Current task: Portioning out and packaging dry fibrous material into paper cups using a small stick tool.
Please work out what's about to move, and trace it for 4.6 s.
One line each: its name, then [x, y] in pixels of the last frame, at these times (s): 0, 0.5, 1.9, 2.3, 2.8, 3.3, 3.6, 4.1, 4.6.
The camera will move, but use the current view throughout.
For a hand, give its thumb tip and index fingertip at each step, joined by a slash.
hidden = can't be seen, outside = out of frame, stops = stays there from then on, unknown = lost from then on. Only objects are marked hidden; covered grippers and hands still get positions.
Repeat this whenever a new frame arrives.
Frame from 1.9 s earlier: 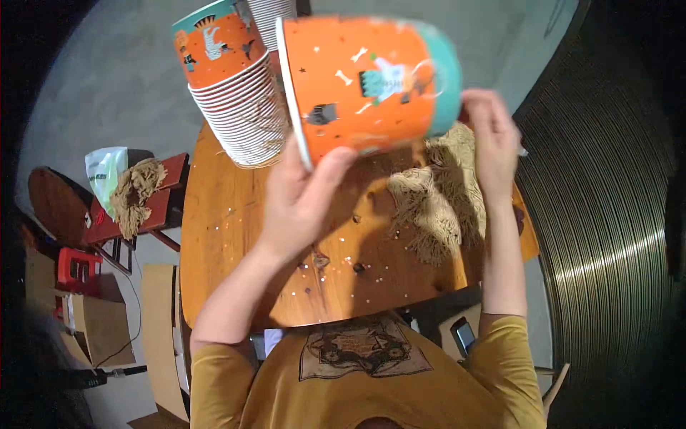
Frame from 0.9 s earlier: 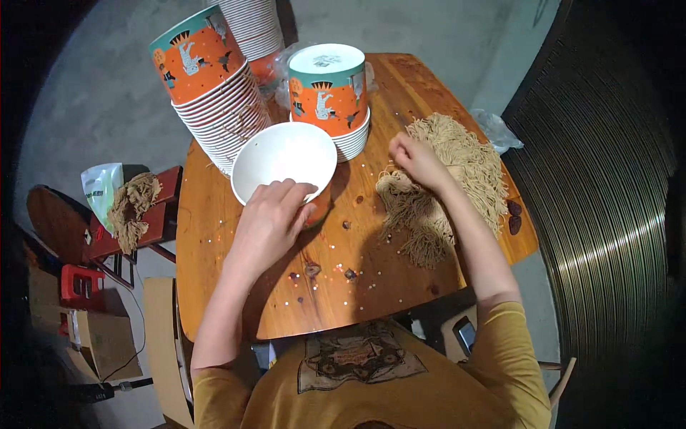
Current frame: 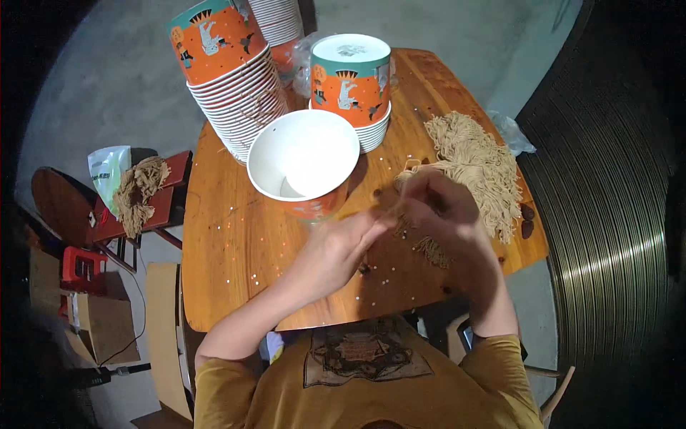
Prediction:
orange paper bucket with white interior: [304, 165] [304, 165] [302, 166] [292, 165] [291, 166] [307, 166] [320, 167] [325, 170] [334, 172]
piece of tan twine: [400, 201] [353, 238] [331, 170] [323, 161] [327, 163] [351, 182] [366, 179] [373, 165] [365, 175]
left hand: [380, 234]/[382, 220] [341, 248]/[328, 247] [296, 166]/[306, 153] [299, 168]/[307, 154] [304, 172]/[312, 154] [344, 175]/[346, 180] [348, 166]/[343, 168] [374, 163]/[374, 162] [373, 178]/[375, 179]
right hand: [400, 207]/[403, 203] [365, 243]/[372, 239] [337, 174]/[344, 174] [334, 163]/[339, 162] [336, 163]/[344, 161] [360, 179]/[361, 177] [377, 181]/[378, 179] [384, 171]/[383, 166] [362, 146]/[357, 144]

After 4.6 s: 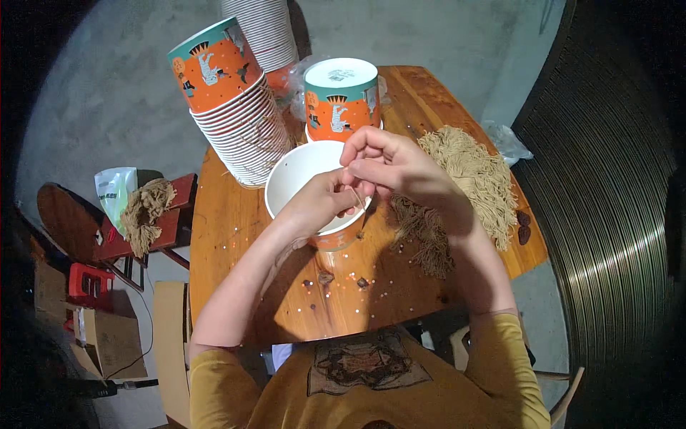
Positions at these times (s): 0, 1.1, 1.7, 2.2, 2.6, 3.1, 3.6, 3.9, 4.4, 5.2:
piece of tan twine: [357, 194] [371, 189] [376, 184] [371, 189] [371, 194] stops
left hand: [366, 196]/[368, 197] [366, 200]/[369, 201] [365, 205]/[368, 196] [365, 201]/[364, 182] [368, 197]/[370, 174] [368, 198]/[374, 168] [363, 205]/[365, 194] [363, 204]/[360, 196] [361, 199]/[362, 194] [364, 201]/[357, 199]
right hand: [352, 167]/[348, 165] [375, 206]/[383, 202] [385, 201]/[387, 189] [378, 199]/[381, 187] [379, 197]/[383, 193] [377, 199]/[382, 198] stops

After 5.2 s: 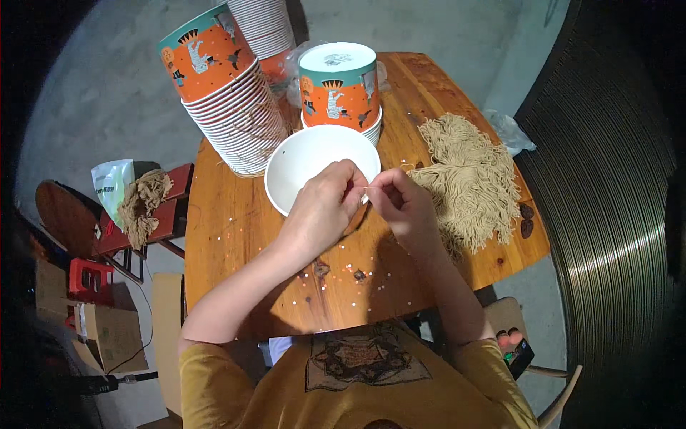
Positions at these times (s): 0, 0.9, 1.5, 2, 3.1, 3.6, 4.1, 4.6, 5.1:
piece of tan twine: [363, 188] [365, 187] [363, 192] [366, 194] [373, 182] [383, 185] [392, 196] stops
left hand: [358, 191]/[351, 188] [358, 193]/[359, 176] [364, 190]/[362, 187] [362, 200]/[362, 185] [368, 185]/[368, 183] [380, 190]/[380, 191] [386, 190]/[386, 191] stops
right hand: [371, 193]/[377, 192] [375, 188]/[378, 188] [372, 191]/[375, 192] [373, 186]/[371, 192] [387, 177]/[380, 176] [383, 157]/[374, 159] [394, 203]/[400, 191] [398, 205]/[403, 191] [398, 204]/[405, 196]

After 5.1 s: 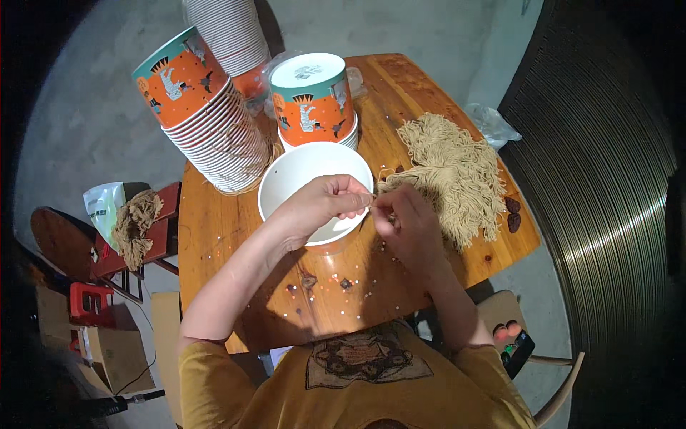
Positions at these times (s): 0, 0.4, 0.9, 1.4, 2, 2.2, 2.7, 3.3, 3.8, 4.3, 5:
piece of tan twine: [372, 203] [349, 217] [371, 200] [370, 208] [362, 193] [368, 198] [372, 196] [380, 205] [376, 204] stops
right hand: [377, 212]/[383, 204] [366, 216]/[372, 216] [385, 203]/[383, 195] [377, 205]/[380, 201] [371, 194]/[371, 190] [375, 191]/[375, 185] [374, 183]/[375, 184] [380, 220]/[389, 212] [382, 218]/[384, 206] [380, 212]/[386, 206] [378, 210]/[385, 199]

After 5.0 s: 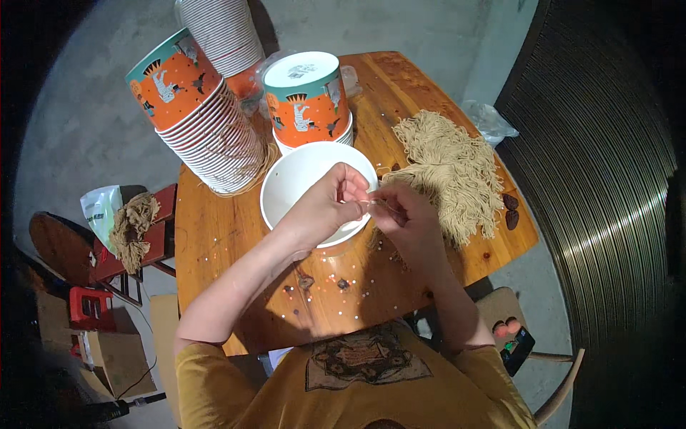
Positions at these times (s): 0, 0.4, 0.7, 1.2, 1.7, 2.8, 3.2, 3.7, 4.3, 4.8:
left hand: [367, 211]/[365, 190] [361, 213]/[363, 194] [361, 209]/[358, 201] [361, 204]/[357, 200] [367, 208]/[367, 185] [364, 206]/[366, 204] [363, 206]/[364, 204] [368, 202]/[366, 201] [373, 206]/[366, 207] [365, 205]/[360, 205]
right hand: [374, 209]/[380, 198] [375, 206]/[382, 200] [373, 210]/[380, 201] [375, 209]/[381, 201] [379, 204]/[384, 196] [383, 193]/[384, 193] [390, 195]/[389, 192] [383, 206]/[389, 197] [390, 198]/[388, 194] [392, 199]/[393, 190]

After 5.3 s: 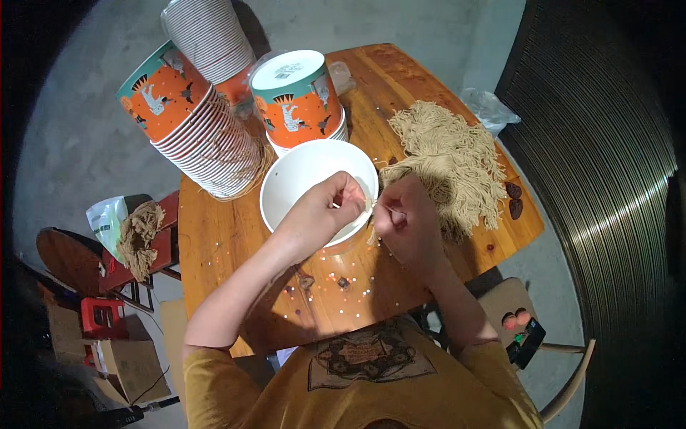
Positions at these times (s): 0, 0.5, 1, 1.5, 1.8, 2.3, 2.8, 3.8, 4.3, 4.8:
right hand: [381, 209]/[385, 199] [378, 205]/[385, 197] [379, 205]/[385, 201] [384, 203]/[385, 202] [386, 200]/[383, 202] [380, 207]/[388, 201] [388, 197]/[383, 197] [384, 202]/[385, 203] [395, 193]/[388, 202] [385, 216]/[391, 208]

